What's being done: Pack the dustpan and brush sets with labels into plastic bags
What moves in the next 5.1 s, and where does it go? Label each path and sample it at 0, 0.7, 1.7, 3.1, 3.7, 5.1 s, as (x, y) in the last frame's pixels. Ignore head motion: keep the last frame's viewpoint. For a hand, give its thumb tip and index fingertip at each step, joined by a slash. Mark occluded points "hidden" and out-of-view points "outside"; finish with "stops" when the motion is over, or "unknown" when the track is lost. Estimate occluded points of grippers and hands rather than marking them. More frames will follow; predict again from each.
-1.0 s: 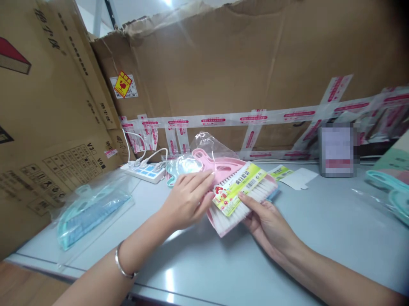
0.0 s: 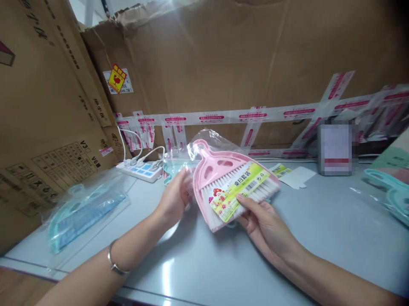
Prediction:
pink dustpan and brush set with label: (230, 183) (224, 183) (223, 182) (223, 172) (223, 167) (223, 175)
clear plastic bag: (210, 158) (216, 158) (220, 172) (221, 176) (221, 175) (223, 180)
left hand: (193, 169)/(202, 173) (215, 198)/(205, 174) (215, 192)/(204, 176) (212, 189)/(209, 177) (212, 189)/(212, 185) (214, 190)/(199, 174)

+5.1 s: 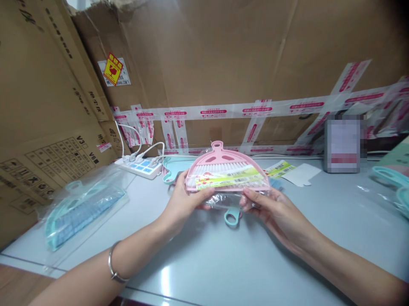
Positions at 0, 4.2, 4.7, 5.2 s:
pink dustpan and brush set with label: (225, 172) outside stops
clear plastic bag: (225, 178) outside stops
teal dustpan: (176, 167) (176, 167) (180, 167) (188, 198)
left hand: (216, 188)/(200, 170) (189, 177)/(181, 170) (170, 164)/(165, 168) (177, 129)/(186, 109)

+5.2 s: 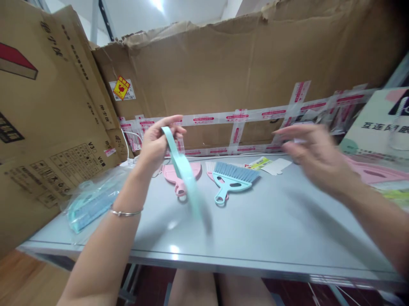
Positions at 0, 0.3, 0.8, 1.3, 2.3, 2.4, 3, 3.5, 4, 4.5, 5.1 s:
teal dustpan: (185, 174) (211, 180) (221, 189) (215, 195) (216, 198) (219, 198) (218, 205) (219, 204) (219, 193) (218, 192) (218, 187)
teal brush with blue bristles: (233, 178) hidden hidden hidden (312, 214) (344, 204) (217, 198) (217, 198) (218, 189) (217, 189) (216, 185)
left hand: (177, 131)/(182, 118) (212, 133)/(221, 120) (216, 171)/(216, 165) (201, 181)/(202, 168) (202, 181)/(205, 171) (205, 183)/(208, 174) (217, 191)/(219, 181) (219, 190)/(217, 183) (214, 179)/(209, 172) (214, 176)/(214, 176) (210, 172)/(209, 175)
right hand: (279, 147)/(274, 134) (218, 177)/(218, 167) (241, 165)/(232, 170) (240, 198)/(226, 188) (340, 235)/(336, 224) (406, 219)/(397, 211) (232, 183)/(230, 179) (230, 180)/(229, 170) (221, 178)/(219, 172) (220, 182)/(221, 177) (264, 168)/(266, 166)

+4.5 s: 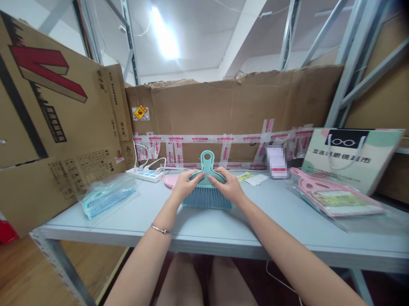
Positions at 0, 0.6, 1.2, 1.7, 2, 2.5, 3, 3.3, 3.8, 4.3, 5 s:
teal dustpan: (207, 186) (208, 184) (207, 184) (205, 188) (206, 187) (209, 185) (204, 168) (211, 174) (211, 176) (217, 170) (223, 169)
teal brush with blue bristles: (207, 186) (206, 184) (206, 185) (204, 188) (205, 186) (208, 185) (204, 168) (211, 173) (211, 175) (217, 170) (223, 169)
green printed label with white back: (256, 179) (252, 178) (252, 172) (213, 185) (206, 198) (207, 195) (206, 171) (216, 177) (215, 179) (225, 173) (227, 173)
clear plastic bag: (110, 197) (110, 197) (110, 197) (110, 197) (110, 197) (110, 197) (110, 197) (110, 197) (109, 193) (182, 146) (211, 156)
left hand: (205, 173)/(206, 176) (202, 172)/(202, 176) (201, 172)/(198, 179) (200, 173)/(196, 181) (201, 173)/(200, 177) (206, 191)/(204, 176) (198, 173)/(191, 163) (206, 176)/(197, 166) (118, 186)/(121, 189) (176, 153)/(178, 137) (200, 171)/(205, 167)
right hand: (208, 178)/(210, 177) (247, 179)/(249, 178) (251, 171)/(253, 170) (213, 179)/(212, 179) (204, 194)/(206, 197) (203, 190)/(209, 189) (215, 169)/(211, 172) (215, 174)/(217, 174) (214, 176)/(217, 176) (221, 170)/(221, 165) (226, 171)/(227, 166)

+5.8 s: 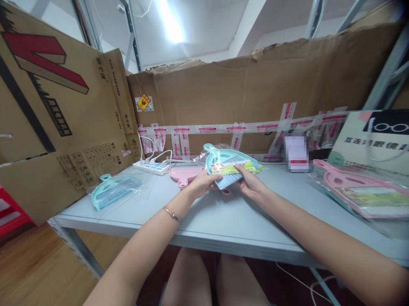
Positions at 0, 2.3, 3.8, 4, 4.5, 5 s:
teal dustpan: (230, 164) (217, 163) (225, 203) (226, 202) (227, 205) (267, 203)
teal brush with blue bristles: (229, 164) (216, 163) (224, 201) (224, 200) (226, 203) (265, 200)
green printed label with white back: (234, 168) (220, 163) (226, 205) (226, 205) (229, 211) (273, 211)
clear plastic bag: (222, 160) (217, 165) (225, 209) (226, 209) (228, 209) (268, 211)
right hand: (234, 165)/(235, 163) (237, 174)/(236, 172) (262, 242)/(249, 231) (267, 235)/(253, 232) (252, 216)/(259, 205) (297, 202)/(296, 196)

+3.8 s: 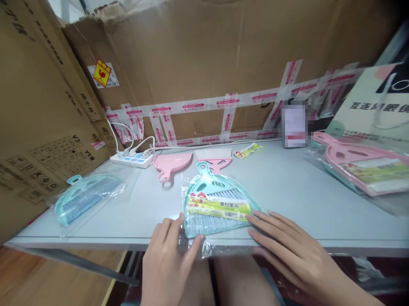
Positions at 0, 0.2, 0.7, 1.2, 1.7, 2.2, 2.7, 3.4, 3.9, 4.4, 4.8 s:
teal dustpan: (217, 204) (218, 206) (220, 212) (276, 217) (304, 186) (309, 190) stops
teal brush with blue bristles: (215, 201) (216, 203) (218, 210) (272, 212) (302, 183) (307, 187) stops
green printed label with white back: (219, 207) (219, 209) (223, 221) (291, 241) (312, 197) (325, 205) stops
clear plastic bag: (218, 212) (218, 214) (221, 217) (277, 226) (305, 193) (313, 198) stops
pink dustpan: (173, 163) (173, 163) (173, 163) (173, 163) (169, 165) (173, 162) (170, 151) (215, 167) (204, 172) (201, 175) (203, 176)
pink brush with white bristles: (215, 160) (215, 160) (215, 160) (215, 160) (215, 160) (215, 160) (215, 160) hidden hidden hidden (252, 123)
left hand: (196, 238)/(185, 215) (215, 290)/(199, 221) (191, 226)/(180, 210) (214, 239)/(199, 213) (168, 188)/(164, 180) (163, 173)/(159, 171) (139, 148)/(136, 143) (192, 157)/(198, 151) (193, 166)/(198, 158) stops
right hand: (262, 245)/(247, 235) (270, 242)/(253, 241) (250, 216)/(257, 198) (302, 194)/(299, 184) (327, 173)/(326, 173) (319, 157)/(319, 150) (228, 138)/(228, 133) (219, 157)/(217, 152) (216, 164)/(214, 163) (217, 171)/(217, 169) (273, 121)/(266, 128)

